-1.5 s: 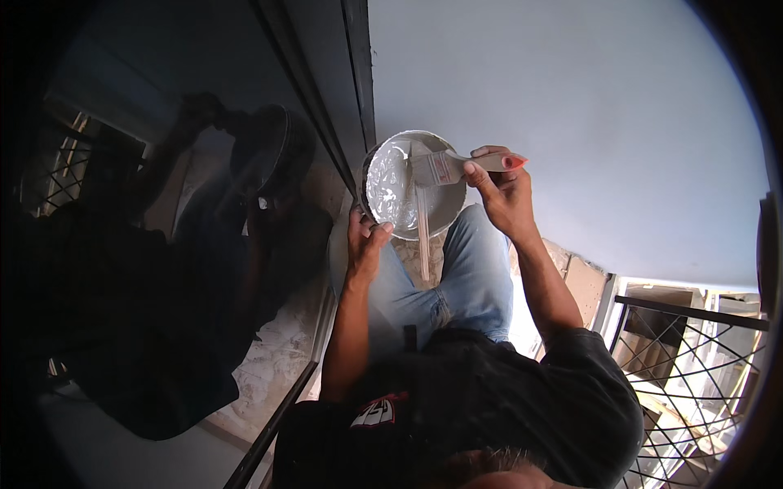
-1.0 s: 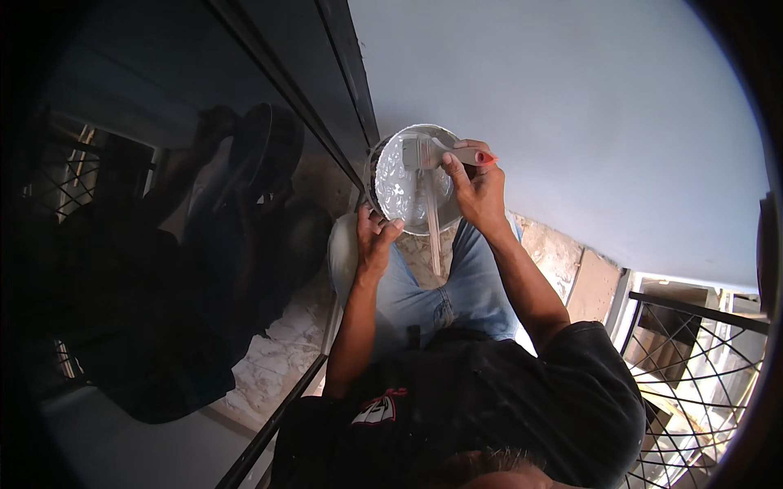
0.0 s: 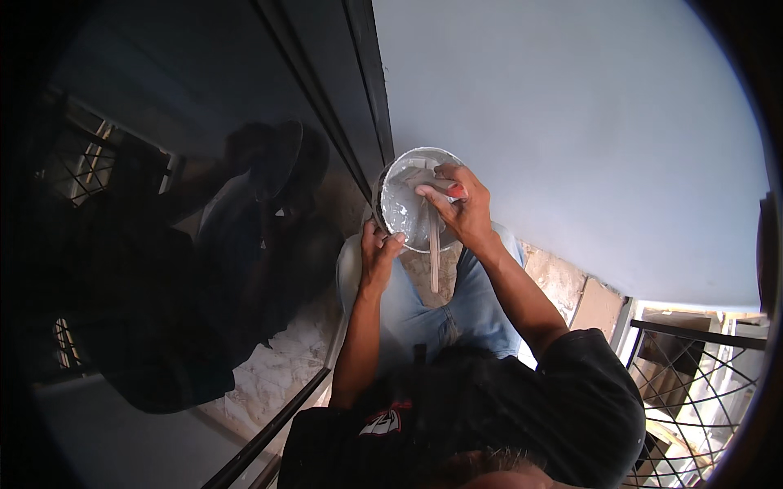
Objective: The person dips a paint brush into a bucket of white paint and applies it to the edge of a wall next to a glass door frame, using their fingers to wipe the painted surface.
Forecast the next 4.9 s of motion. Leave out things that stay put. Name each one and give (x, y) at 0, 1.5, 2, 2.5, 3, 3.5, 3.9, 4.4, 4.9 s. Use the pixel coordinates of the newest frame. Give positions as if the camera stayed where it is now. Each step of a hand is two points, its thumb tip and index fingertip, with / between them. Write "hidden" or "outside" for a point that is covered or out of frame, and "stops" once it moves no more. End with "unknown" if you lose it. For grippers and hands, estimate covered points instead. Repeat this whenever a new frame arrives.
paint brush with red-tipped handle: (434, 183) (454, 44) (459, 21) (461, 10) outside outside outside outside outside
small paint bucket with stir stick: (423, 199) (420, 225) (423, 224) stops
left hand: (398, 234)/(390, 216) (383, 260)/(384, 237) (385, 259)/(386, 237) stops
right hand: (422, 187)/(441, 171) (451, 54)/(464, 45) (451, 26)/(471, 18) (461, 15)/(478, 3) outside outside (518, 11)/outside outside outside

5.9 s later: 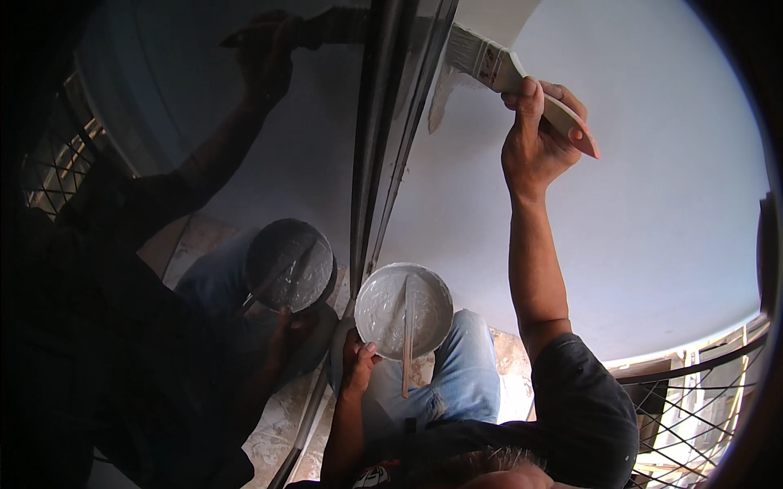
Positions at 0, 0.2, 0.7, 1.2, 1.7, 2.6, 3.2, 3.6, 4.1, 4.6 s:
paint brush with red-tipped handle: (519, 84) (516, 86) (515, 89) (513, 96) (508, 101) (503, 111) (501, 118) (498, 123) (495, 130) (491, 135)
right hand: (524, 84)/(540, 87) (520, 86)/(536, 87) (517, 90)/(534, 91) (513, 97)/(529, 96) (511, 102)/(526, 102) (505, 112)/(517, 113) (507, 121)/(520, 120) (501, 126)/(514, 124) (498, 133)/(509, 131) (493, 138)/(509, 136)

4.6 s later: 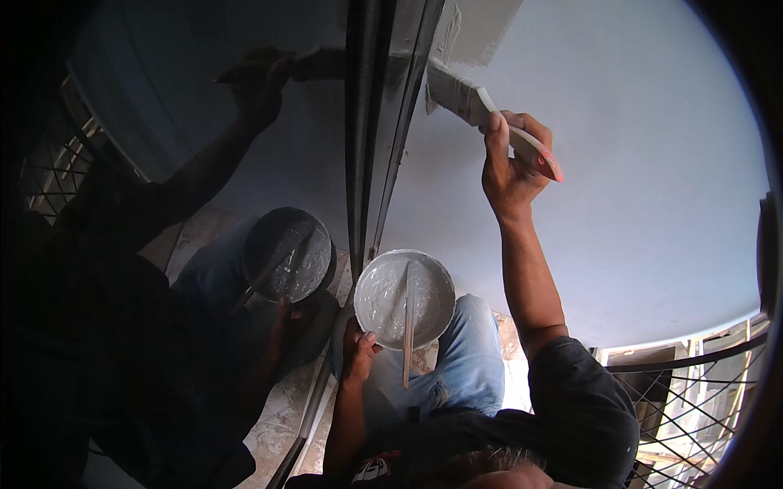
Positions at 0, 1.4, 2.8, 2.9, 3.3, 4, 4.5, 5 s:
paint brush with red-tipped handle: (488, 116) (483, 131) (523, 87) (495, 120) (525, 51) (481, 130) (554, 88) (512, 101)
right hand: (490, 118)/(507, 116) (483, 133)/(499, 131) (495, 94)/(518, 95) (473, 122)/(495, 120) (501, 63)/(515, 52) (480, 137)/(475, 123) (536, 92)/(553, 93) (506, 101)/(512, 100)

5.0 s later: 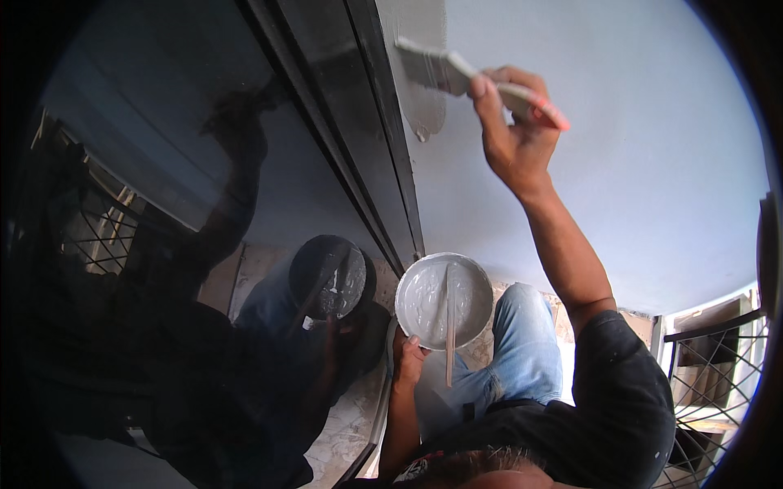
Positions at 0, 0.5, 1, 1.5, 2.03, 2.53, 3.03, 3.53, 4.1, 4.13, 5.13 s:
paint brush with red-tipped handle: (480, 84) (471, 107) (466, 94) (464, 68) (465, 72) (465, 105) (464, 119) (463, 127) (467, 84) (466, 85) (454, 112)
right hand: (473, 87)/(481, 83) (466, 102)/(476, 101) (457, 95)/(467, 93) (458, 60)/(471, 53) (457, 71)/(469, 65) (458, 104)/(473, 97) (457, 117)/(470, 112) (454, 127)/(467, 121) (455, 82)/(466, 80) (454, 83)/(465, 81) (443, 114)/(456, 109)

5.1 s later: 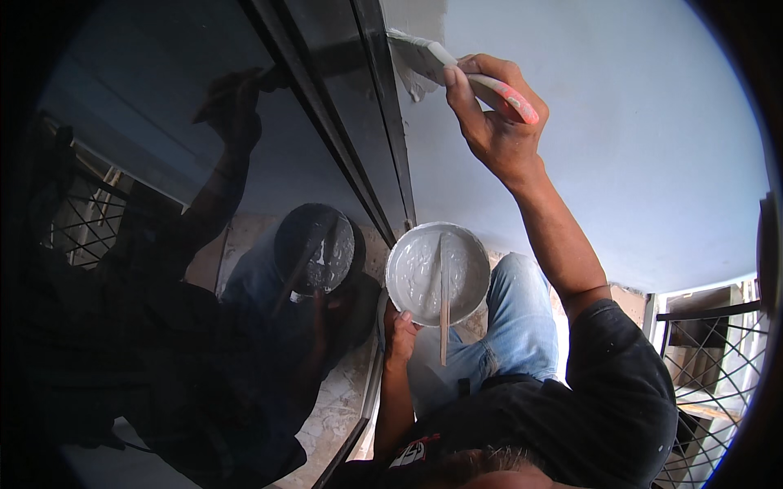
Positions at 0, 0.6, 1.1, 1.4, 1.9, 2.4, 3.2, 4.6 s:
paint brush with red-tipped handle: (456, 73) (452, 87) (452, 96) (453, 99) (451, 105) (451, 110) (448, 118) (479, 56)
right hand: (443, 74)/(458, 69) (440, 88)/(456, 88) (441, 96)/(458, 97) (443, 101)/(458, 101) (440, 106)/(456, 104) (442, 112)/(454, 105) (439, 122)/(453, 118) (460, 62)/(466, 42)

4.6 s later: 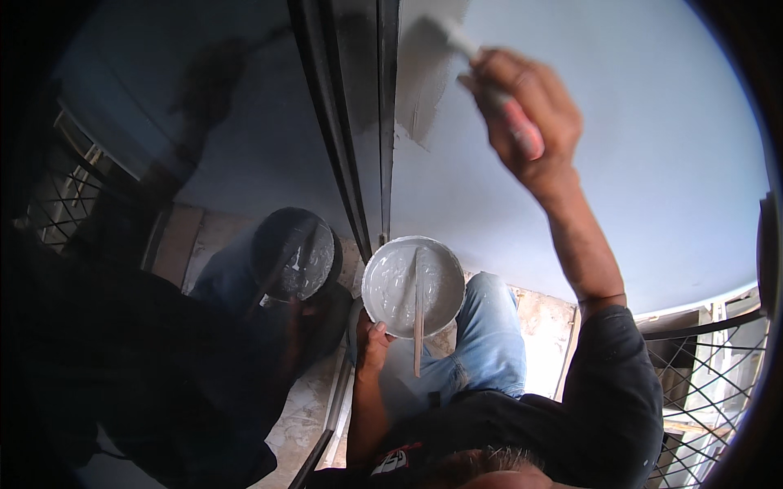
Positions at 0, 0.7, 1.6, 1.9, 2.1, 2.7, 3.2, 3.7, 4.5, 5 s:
paint brush with red-tipped handle: (489, 81) (460, 115) (494, 233) (474, 245) (457, 244) (441, 250) (413, 255) (414, 267) (422, 284) (446, 252)
small paint bucket with stir stick: (414, 287) (412, 287) (421, 279) (430, 265) (433, 261) (419, 259) (414, 265) (409, 279) (416, 289) (417, 284)
left hand: (378, 324)/(377, 300) (377, 323)/(378, 300) (391, 320)/(381, 300) (406, 306)/(393, 290) (414, 300)/(398, 284) (393, 292)/(384, 283) (383, 291)/(382, 290) (387, 299)/(388, 298) (404, 312)/(404, 314) (380, 308)/(370, 306)
right hand: (470, 84)/(481, 66) (455, 135)/(446, 118) (498, 226)/(499, 226) (477, 243)/(478, 241) (459, 247)/(461, 239) (443, 249)/(445, 244) (414, 256)/(415, 250) (412, 267)/(414, 264) (417, 291)/(417, 287) (447, 251)/(449, 246)

